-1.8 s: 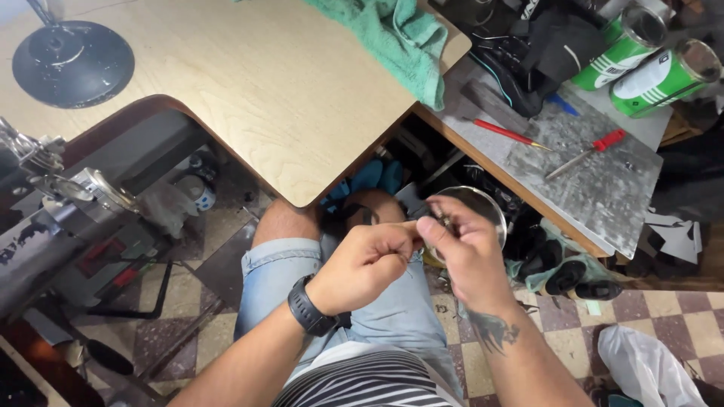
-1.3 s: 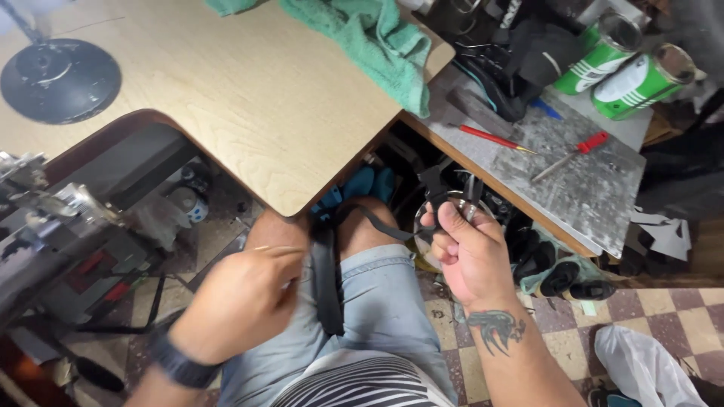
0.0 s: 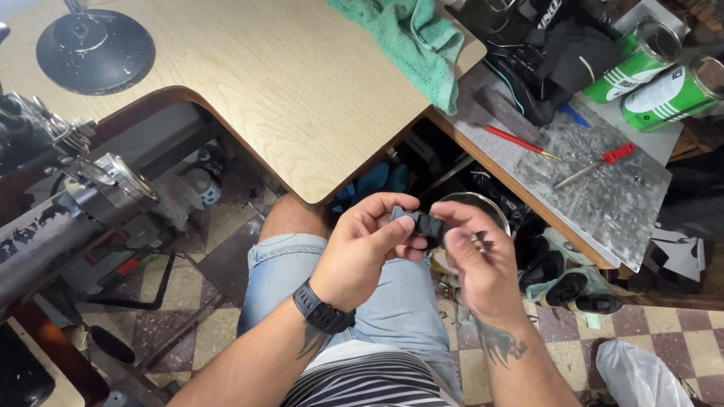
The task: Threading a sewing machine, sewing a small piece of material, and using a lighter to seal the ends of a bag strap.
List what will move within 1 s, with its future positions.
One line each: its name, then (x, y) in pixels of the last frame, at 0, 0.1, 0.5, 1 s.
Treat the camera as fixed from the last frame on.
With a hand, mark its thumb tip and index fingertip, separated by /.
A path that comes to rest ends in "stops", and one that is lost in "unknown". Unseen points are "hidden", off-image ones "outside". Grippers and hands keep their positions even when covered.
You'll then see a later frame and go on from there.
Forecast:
black strap with buckle: (419, 223) (421, 224) (418, 230) (415, 246)
small metal thread snips: (478, 241) (477, 239) (460, 233) (458, 236)
left hand: (408, 220)/(417, 203) (412, 220)/(417, 207) (420, 225)/(418, 214) (409, 225)/(411, 223)
right hand: (454, 228)/(438, 210) (449, 232)/(436, 224) (430, 234)/(428, 231) (431, 236)/(424, 236)

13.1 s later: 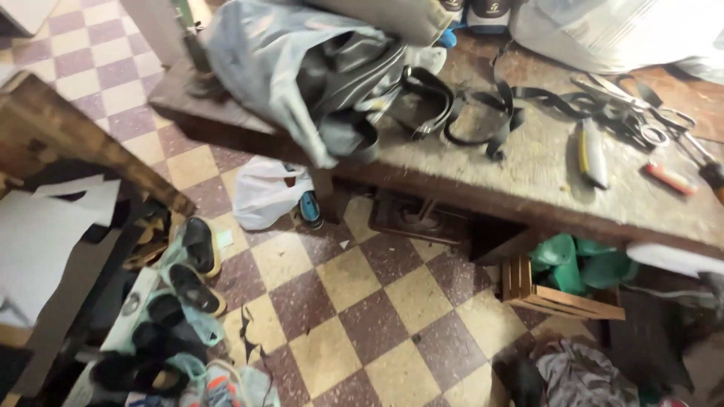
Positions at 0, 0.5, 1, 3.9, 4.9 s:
black zippered bag: hidden hidden hidden outside (324, 196)
red lighter: (670, 179) (670, 179) (670, 179) (670, 179) (388, 273)

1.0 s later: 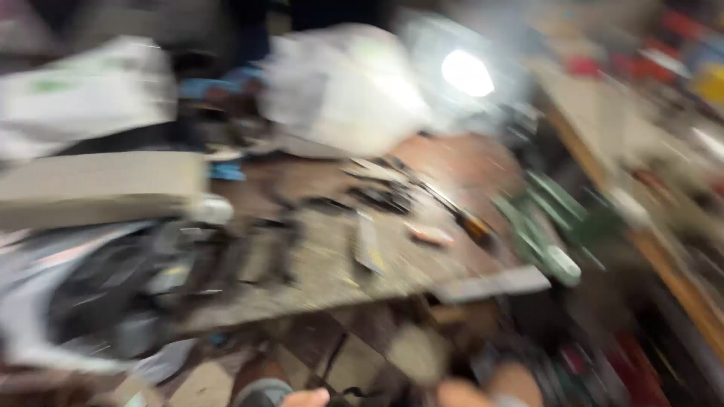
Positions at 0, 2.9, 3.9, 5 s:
black zippered bag: hidden outside (272, 225) (272, 225)
red lighter: (428, 235) (428, 235) (361, 292) (318, 304)
left hand: outside/(328, 389) outside (264, 290)/(265, 270) (283, 305)/(280, 293)

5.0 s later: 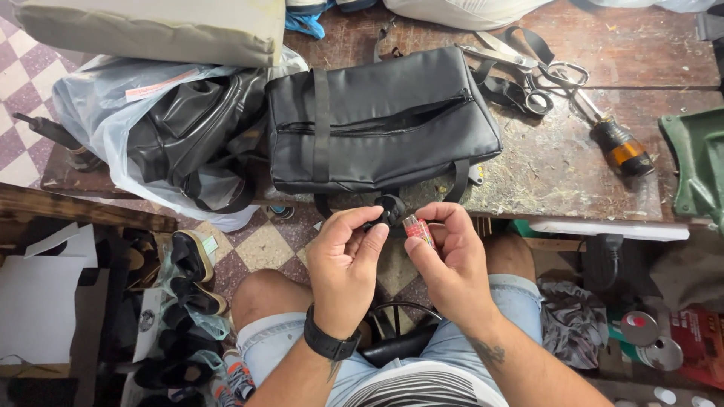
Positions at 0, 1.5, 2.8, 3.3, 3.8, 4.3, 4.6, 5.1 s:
black strap with buckle: (388, 209) (388, 211) (396, 219) (399, 221) stops
red lighter: (417, 233) (429, 263) (427, 255) (437, 261) (451, 265) (458, 266) (448, 261) (442, 259)
left hand: (382, 226)/(381, 212) (388, 232)/(391, 218) (394, 234)/(398, 223) (397, 236)/(401, 226) (400, 236)/(404, 225) stops
right hand: (411, 239)/(418, 218) (430, 229)/(405, 239) (421, 223)/(402, 250) (424, 226)/(406, 251) stops

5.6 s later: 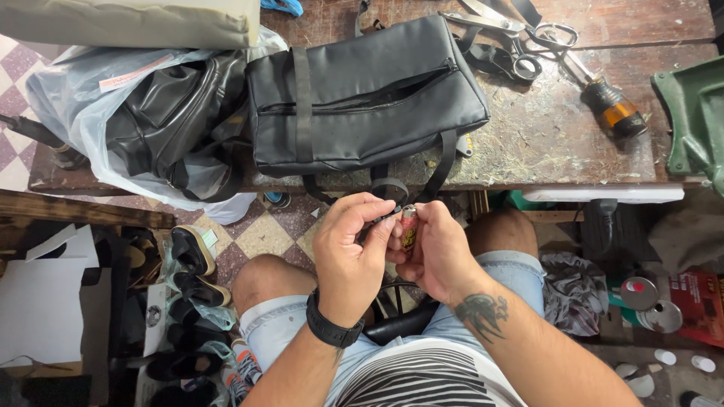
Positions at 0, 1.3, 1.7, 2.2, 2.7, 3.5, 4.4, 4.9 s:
left hand: (388, 215)/(390, 203) (391, 214)/(394, 201) (391, 215)/(393, 202) (380, 214)/(380, 196) (374, 208)/(375, 194) (392, 210)/(390, 191) stops

